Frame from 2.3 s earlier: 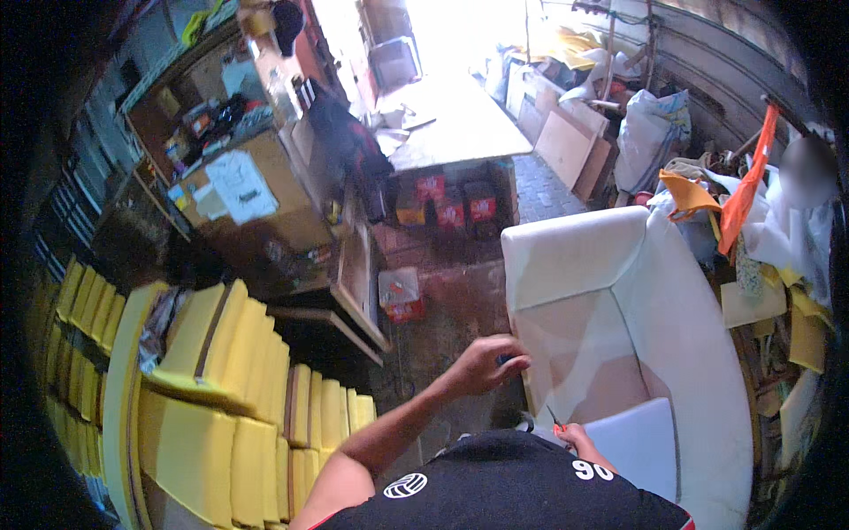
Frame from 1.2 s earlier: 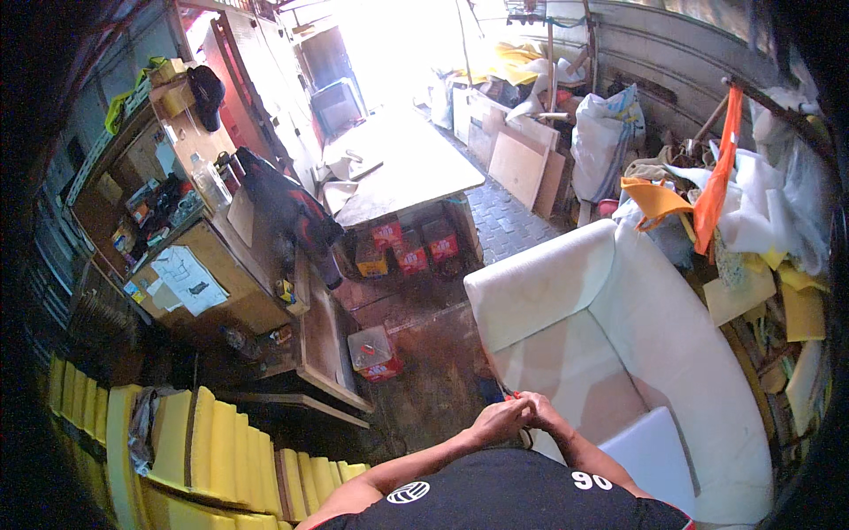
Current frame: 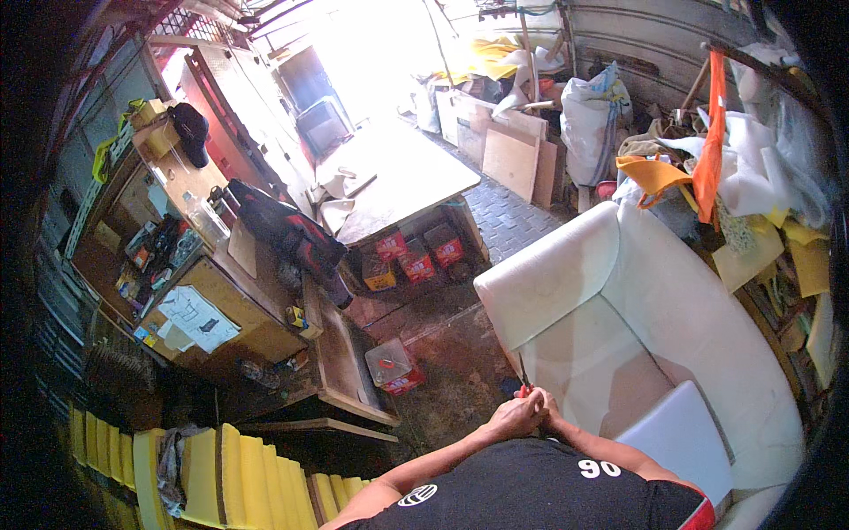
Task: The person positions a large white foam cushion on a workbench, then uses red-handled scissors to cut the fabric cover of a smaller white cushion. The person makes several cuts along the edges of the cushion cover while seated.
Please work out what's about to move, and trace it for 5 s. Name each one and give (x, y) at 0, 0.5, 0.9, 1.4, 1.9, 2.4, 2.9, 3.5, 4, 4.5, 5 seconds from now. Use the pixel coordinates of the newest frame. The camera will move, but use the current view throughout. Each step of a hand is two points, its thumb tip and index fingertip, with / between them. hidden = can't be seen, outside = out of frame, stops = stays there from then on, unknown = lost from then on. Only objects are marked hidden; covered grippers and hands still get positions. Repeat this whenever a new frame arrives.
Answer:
red-handled scissors: (524, 386) (527, 386) (526, 392) (533, 396) (574, 406) (596, 439) hidden hidden hidden (608, 440) (592, 422)
left hand: (543, 411)/(538, 399) (545, 413)/(535, 407) (548, 416)/(538, 409) (553, 422)/(545, 412) (503, 442)/(495, 441) (533, 400)/(538, 402) unknown
right hand: (526, 391)/(519, 394) (535, 390)/(523, 394) (536, 391)/(528, 395) (542, 393)/(532, 400) (565, 413)/(576, 416) (592, 443)/(603, 441) (596, 441)/(606, 442) (597, 446)/(607, 447) (603, 437)/(610, 437) (605, 446)/(613, 447) (587, 428)/(599, 427)

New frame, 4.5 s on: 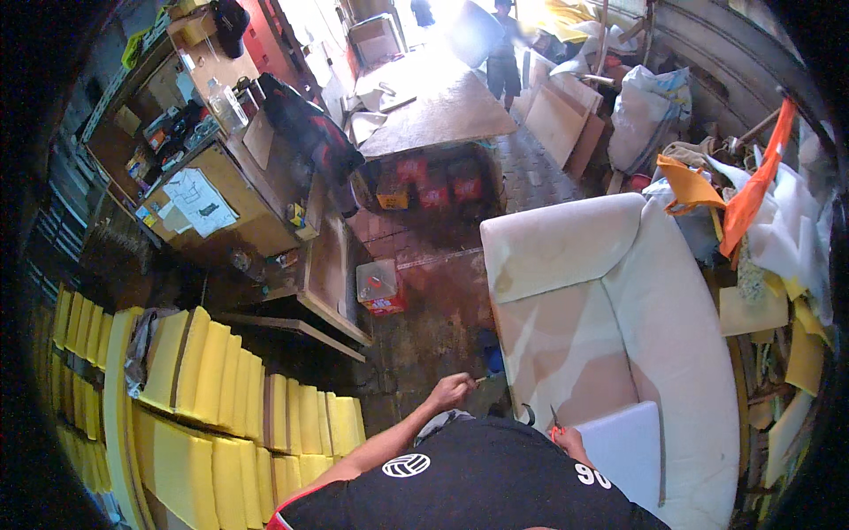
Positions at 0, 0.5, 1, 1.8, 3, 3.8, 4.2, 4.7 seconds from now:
red-handled scissors: (556, 425) (547, 402) (551, 418) (551, 420) (499, 512) outside outside outside
small white fabric-covered cushion: hidden (595, 118) (595, 118) (595, 118) (500, 229) (552, 367) (623, 509) hidden
left hand: (464, 387)/(471, 388) (425, 410)/(416, 416) (441, 406)/(430, 409) (444, 399)/(435, 402) (517, 322)/(515, 312) (566, 318)/(546, 277) (617, 454)/(624, 412) outside
right hand: (551, 430)/(559, 435) (540, 407)/(552, 409) (545, 423)/(553, 426) (548, 426)/(551, 429) (489, 510)/(486, 520) outside outside outside

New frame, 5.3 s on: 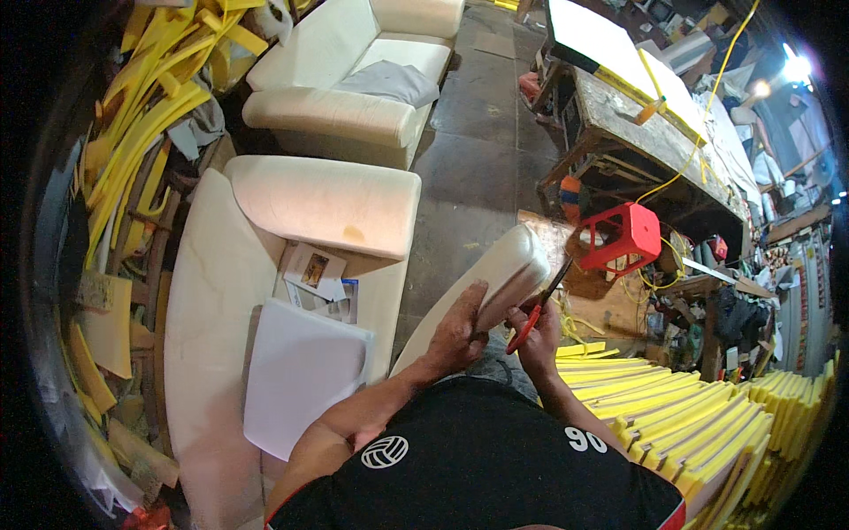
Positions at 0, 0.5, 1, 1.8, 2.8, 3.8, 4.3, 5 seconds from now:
red-handled scissors: (539, 307) (538, 164) (544, 76) (513, 12) outside (516, 35) (525, 48) (530, 60)
small white fabric-covered cushion: (478, 294) (480, 182) (513, 106) (490, 50) (513, 49) (509, 105) (538, 110) (528, 61)
left hand: (479, 331)/(480, 286) (498, 200)/(487, 165) (507, 76)/(505, 74) (485, 14)/(483, 17) (475, 21)/(473, 25) (499, 43)/(509, 46) (514, 33)/(519, 35) (518, 24)/(525, 28)
right hand: (512, 307)/(519, 306) (528, 166)/(530, 168) (529, 70)/(535, 74) (505, 9)/(509, 13) outside/(520, 0) (516, 34)/(515, 38) (524, 49)/(523, 52) (528, 57)/(529, 62)

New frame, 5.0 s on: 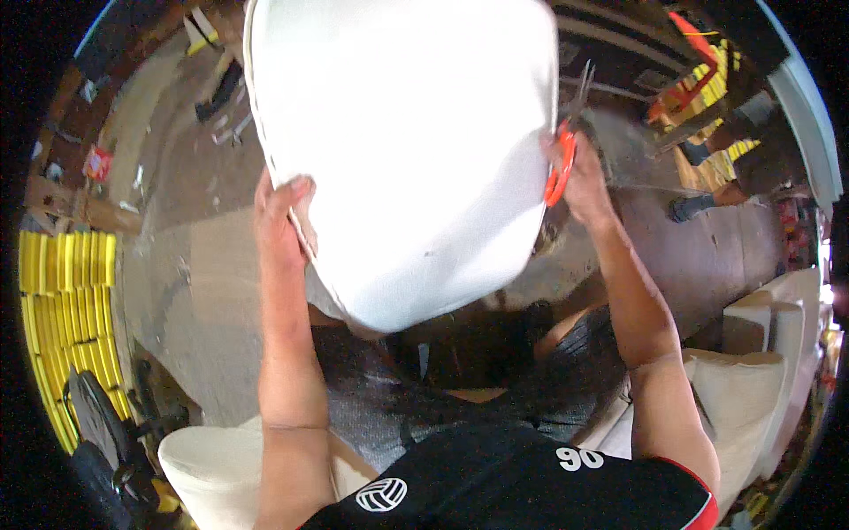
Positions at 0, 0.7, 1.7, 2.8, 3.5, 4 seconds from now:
red-handled scissors: (568, 139) (654, 177) (629, 163) (623, 169) (620, 163) (608, 163)
small white fabric-covered cushion: (405, 152) (484, 155) (471, 157) (504, 167) (504, 196) (496, 209)
left hand: (300, 182)/(293, 151) (329, 124)/(335, 120) (338, 159)/(359, 138) (407, 157)/(399, 171) (421, 179)/(420, 187) (420, 170)/(427, 173)
right hand: (540, 143)/(549, 143) (630, 165)/(614, 153) (618, 143)/(603, 150) (612, 151)/(604, 162) (604, 152)/(606, 166) (593, 150)/(596, 161)

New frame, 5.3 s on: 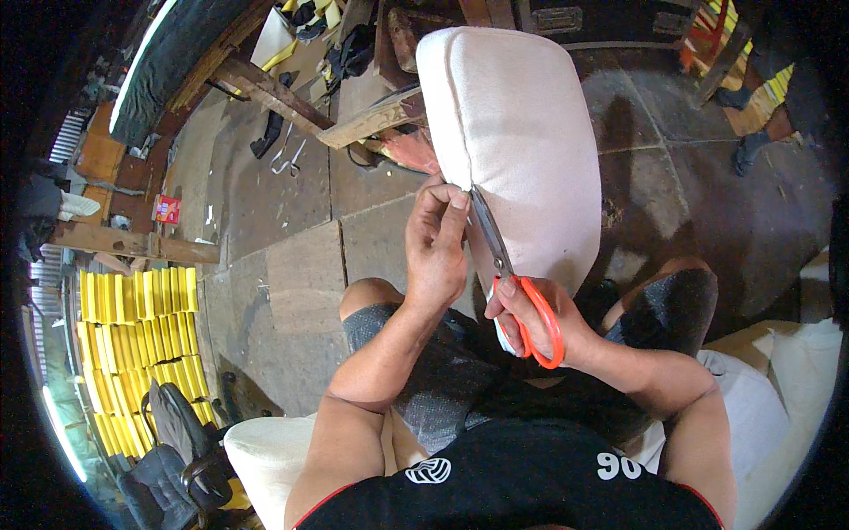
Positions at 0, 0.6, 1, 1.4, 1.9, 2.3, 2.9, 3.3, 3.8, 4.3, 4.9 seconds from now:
red-handled scissors: (511, 282) (514, 285) (555, 240) (544, 210) (547, 213) (543, 222) (534, 250) (518, 275) (526, 266) stops
small white fabric-covered cushion: (515, 179) (518, 184) (508, 193) (554, 214) (550, 227) (534, 227) (519, 214) (514, 211) (516, 214) stops
left hand: (458, 196)/(464, 199) (462, 202)/(466, 200) (459, 197)/(465, 199) (502, 226)/(505, 226) (504, 231)/(504, 229) (511, 226)/(500, 215) (477, 207)/(472, 207) (468, 207)/(462, 206) (472, 211)/(469, 212) (473, 211)/(468, 214) (478, 216)/(475, 217)
right hand: (500, 278)/(497, 322) (496, 290)/(502, 326) (520, 254)/(532, 254) (528, 228)/(549, 213) (536, 228)/(547, 214) (531, 233)/(539, 223) (512, 254)/(515, 270) (502, 276)/(502, 306) (515, 264)/(508, 302) (519, 258)/(508, 303) (522, 261)/(510, 309)

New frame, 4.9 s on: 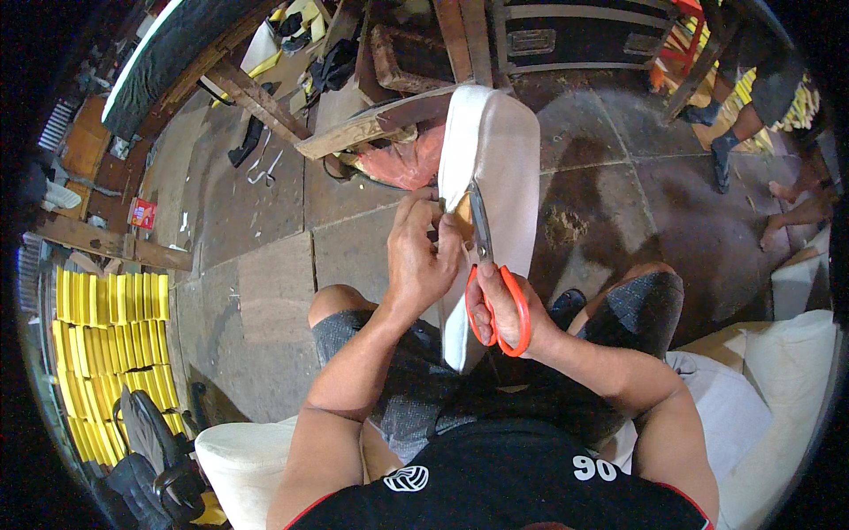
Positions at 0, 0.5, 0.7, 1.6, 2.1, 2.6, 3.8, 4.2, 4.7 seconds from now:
red-handled scissors: (488, 269) (488, 271) (487, 272) (490, 275) (492, 275) (516, 271) (524, 241) (520, 264) (626, 287)
small white fabric-covered cushion: (488, 219) (490, 221) (489, 220) (488, 222) (491, 224) (491, 224) (487, 239) (493, 243) (510, 227)
left hand: (446, 219)/(443, 221) (447, 219)/(445, 222) (445, 217)/(441, 219) (448, 218)/(443, 220) (452, 226)/(451, 228) (447, 220)/(442, 225) (450, 216)/(441, 218) (441, 226)/(435, 230) (404, 228)/(409, 229)
right hand: (488, 260)/(477, 309) (489, 264)/(477, 311) (487, 266)/(476, 312) (489, 264)/(472, 309) (489, 267)/(479, 310) (488, 267)/(496, 281) (497, 246)/(510, 248) (492, 268)/(503, 263) (571, 262)/(593, 241)

